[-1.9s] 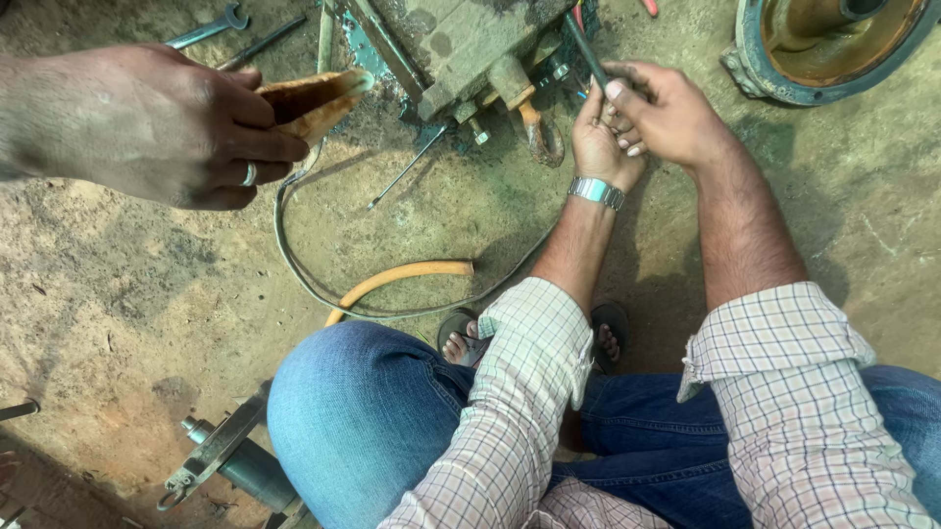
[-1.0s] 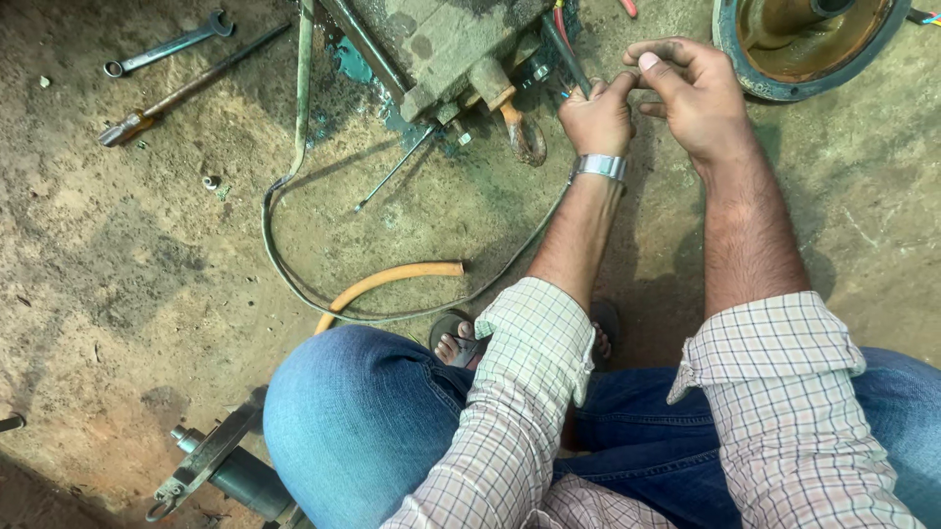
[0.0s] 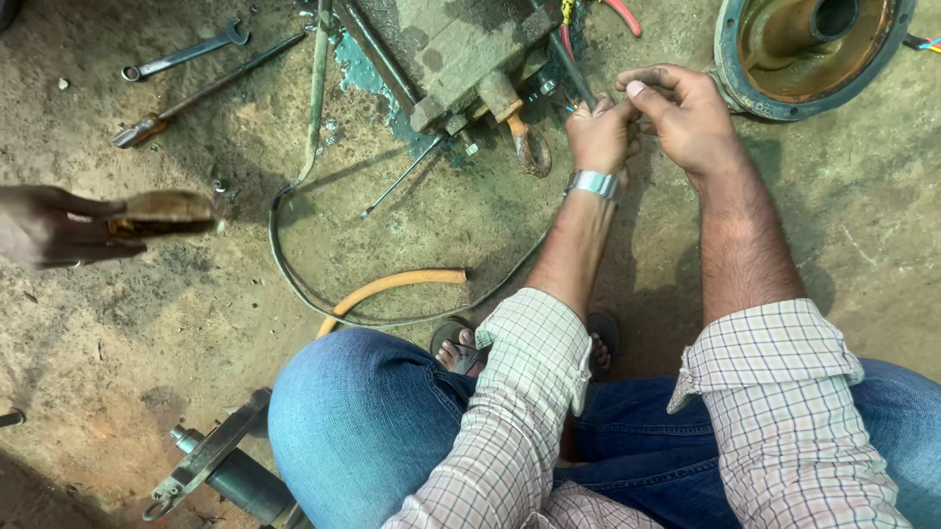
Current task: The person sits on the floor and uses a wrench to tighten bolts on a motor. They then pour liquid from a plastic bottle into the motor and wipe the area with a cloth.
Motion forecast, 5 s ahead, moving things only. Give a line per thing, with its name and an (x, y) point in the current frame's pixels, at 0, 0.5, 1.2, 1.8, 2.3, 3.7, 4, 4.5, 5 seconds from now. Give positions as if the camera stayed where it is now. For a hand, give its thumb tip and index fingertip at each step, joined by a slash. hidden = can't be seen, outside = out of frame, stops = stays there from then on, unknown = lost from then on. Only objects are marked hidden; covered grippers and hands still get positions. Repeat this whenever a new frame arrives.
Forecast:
left hand: (631, 97)/(613, 105) (635, 113)/(628, 110) (616, 118)/(620, 106) (620, 102)/(615, 102) (621, 100)/(627, 102) (628, 110)/(627, 109) (639, 123)/(633, 122) (569, 195)/(556, 172) (520, 181)/(506, 125)
right hand: (635, 91)/(623, 81) (620, 77)/(602, 73) (580, 107)/(585, 107) (568, 110)/(566, 111) (575, 109)/(582, 103) (577, 116)/(586, 105) (585, 115)/(594, 101) (553, 106)/(568, 114) (563, 105)/(577, 104)

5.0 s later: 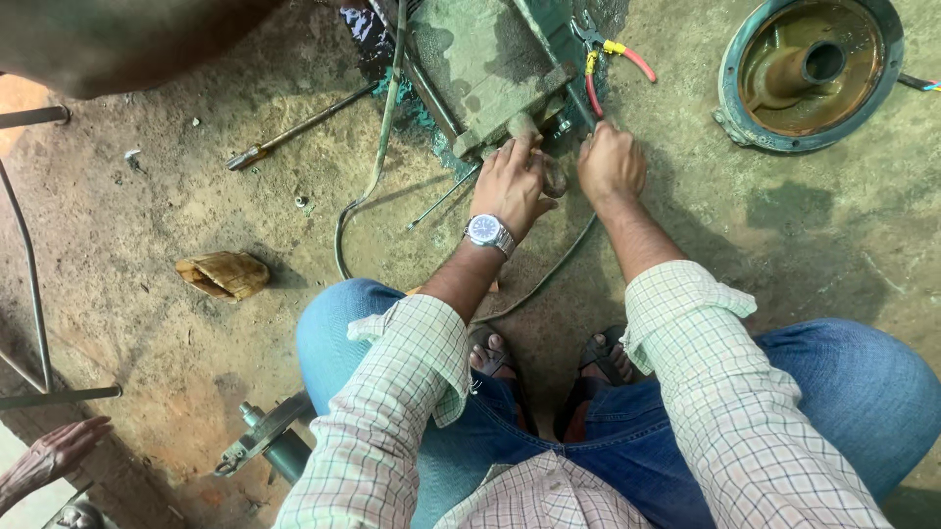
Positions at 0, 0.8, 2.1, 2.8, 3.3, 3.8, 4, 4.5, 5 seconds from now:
left hand: (546, 200)/(535, 153) (555, 185)/(544, 160) (557, 196)/(550, 171) (561, 193)/(554, 178) (558, 191)/(548, 185) (558, 188)/(552, 187) (560, 192)/(554, 190) (556, 193)/(544, 158) (556, 198)/(543, 150)
right hand: (586, 139)/(599, 138) (597, 137)/(604, 137) (601, 145)/(610, 143) (592, 158)/(603, 159) (607, 125)/(609, 159) (598, 122)/(604, 156) (600, 122)/(603, 159) (597, 120)/(602, 155) (598, 131)/(601, 154)

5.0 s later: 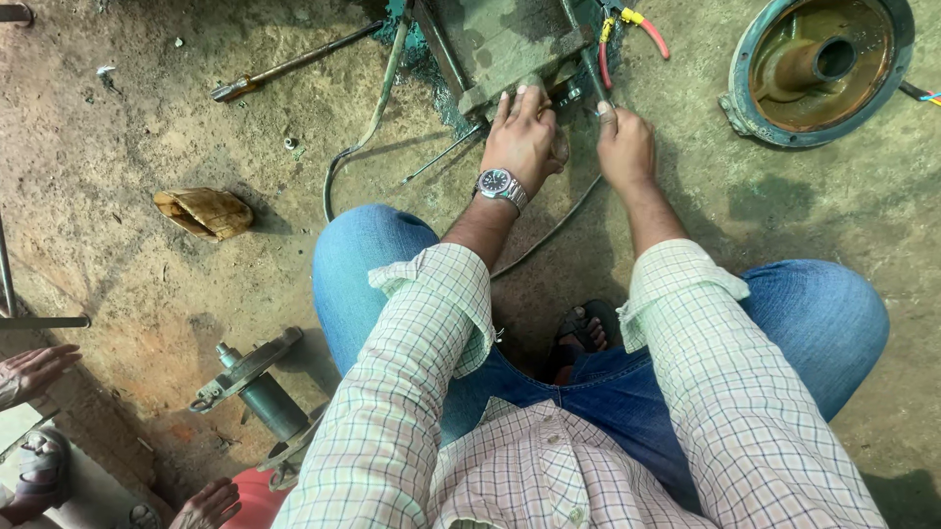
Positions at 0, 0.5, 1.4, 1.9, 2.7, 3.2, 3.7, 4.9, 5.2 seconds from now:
left hand: (555, 169)/(547, 118) (556, 167)/(544, 115) (552, 158)/(544, 112) (556, 165)/(547, 114) (556, 163)/(547, 123) (566, 149)/(558, 126) (557, 163)/(548, 124) stops
right hand: (604, 104)/(603, 129) (598, 89)/(607, 126) (599, 96)/(603, 129) (589, 93)/(603, 124) (600, 98)/(609, 119) (591, 97)/(603, 127) (600, 97)/(606, 132) (601, 108)/(614, 116) (597, 115)/(592, 141)

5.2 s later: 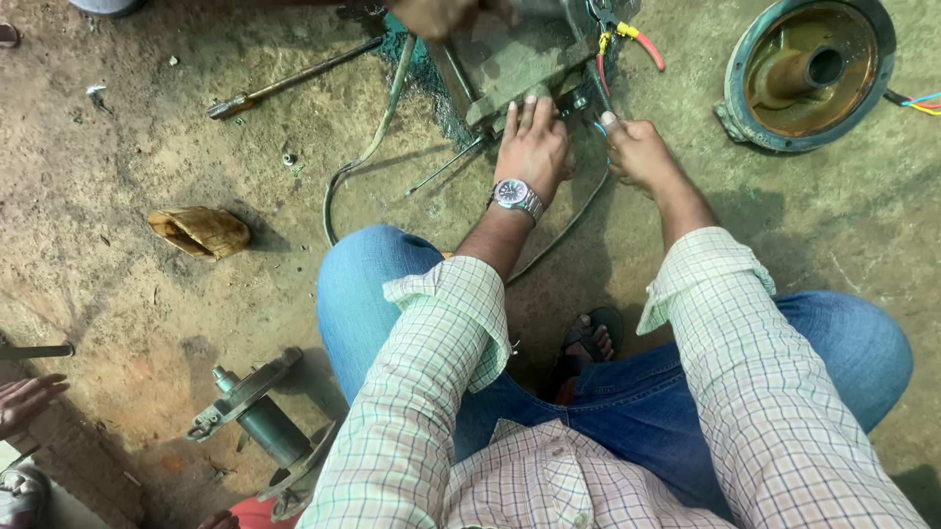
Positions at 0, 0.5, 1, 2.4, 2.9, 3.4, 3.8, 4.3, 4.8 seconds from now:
long dark metal rod (socket wrench): (610, 118) (611, 117) (608, 115) (586, 110) (602, 122) (608, 124) (608, 121) (613, 128) (608, 120)
left hand: (561, 165)/(552, 132) (581, 155)/(573, 136) (611, 143)/(601, 134) (613, 97)/(603, 102) (637, 115)/(621, 119) (655, 128)/(619, 130) (650, 125)/(621, 122) (654, 130)/(623, 130) (641, 113)/(615, 112)
right hand: (600, 124)/(594, 149) (611, 121)/(623, 127) (620, 117)/(611, 143) (615, 175)/(610, 168) (619, 179)/(624, 181) (635, 188)/(639, 191) (630, 189)/(641, 187) (628, 196)/(643, 190) (630, 186)/(636, 179)

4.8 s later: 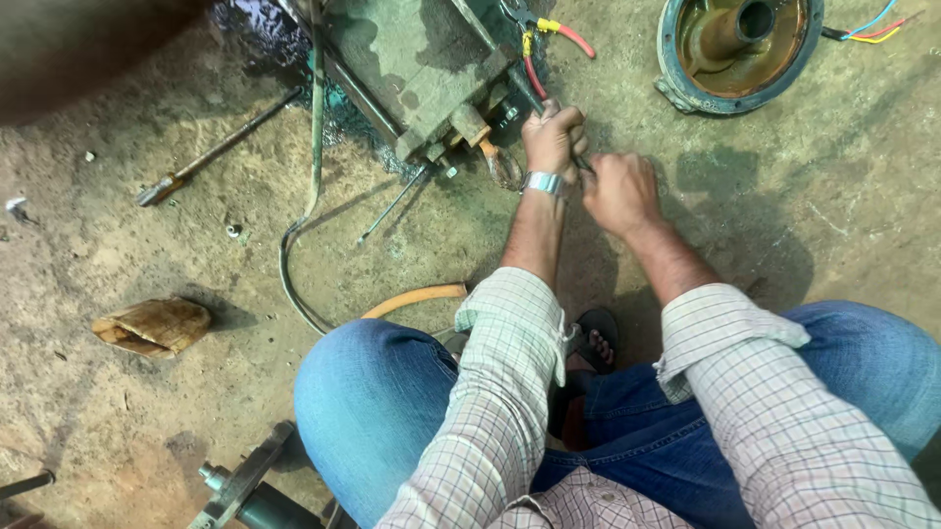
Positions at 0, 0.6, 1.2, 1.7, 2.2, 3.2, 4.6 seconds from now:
left hand: (581, 107)/(554, 112) (597, 112)/(568, 126) (594, 111)/(577, 120) (595, 104)/(562, 118) (598, 108)/(564, 120) (596, 101)/(556, 101) (546, 110)/(506, 92)
right hand: (589, 182)/(593, 174) (594, 182)/(598, 178) (596, 179)/(596, 178) (597, 190)/(598, 180) (606, 189)/(605, 183) (561, 177)/(560, 143) (538, 135)/(545, 147)

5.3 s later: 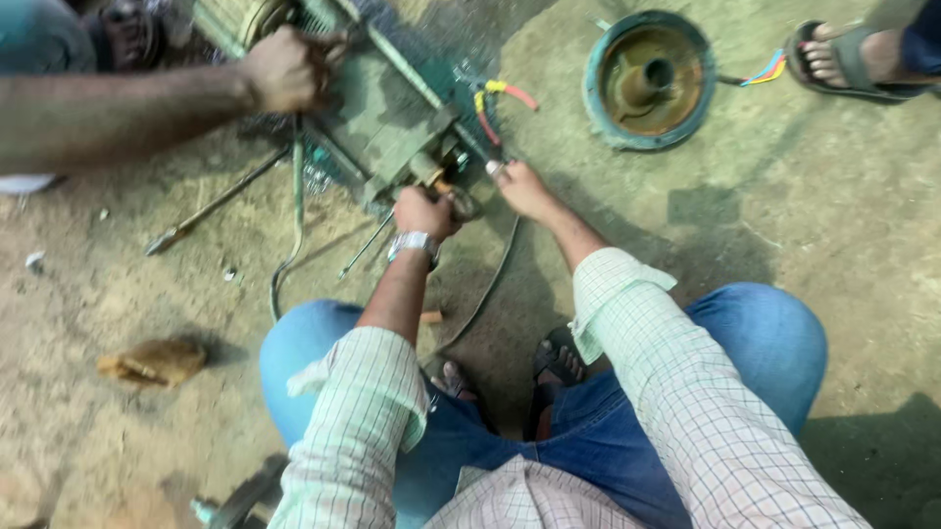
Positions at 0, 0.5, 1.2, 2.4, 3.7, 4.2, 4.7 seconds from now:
white plastic bottle with blue cap: hidden hidden hidden (707, 58) (566, 183) (611, 171) (598, 142)
left hand: (452, 195)/(435, 204) (452, 194)/(443, 198) (456, 194)/(448, 199) (454, 191)/(445, 197) (578, 256)/(520, 145) (578, 257)/(565, 132) (558, 189)/(536, 120)
right hand: (481, 158)/(495, 185) (496, 170)/(508, 174) (502, 175)/(512, 175) (705, 12)/(729, 0) (617, 139)/(615, 106) (596, 222)/(578, 127) (579, 210)/(574, 125)

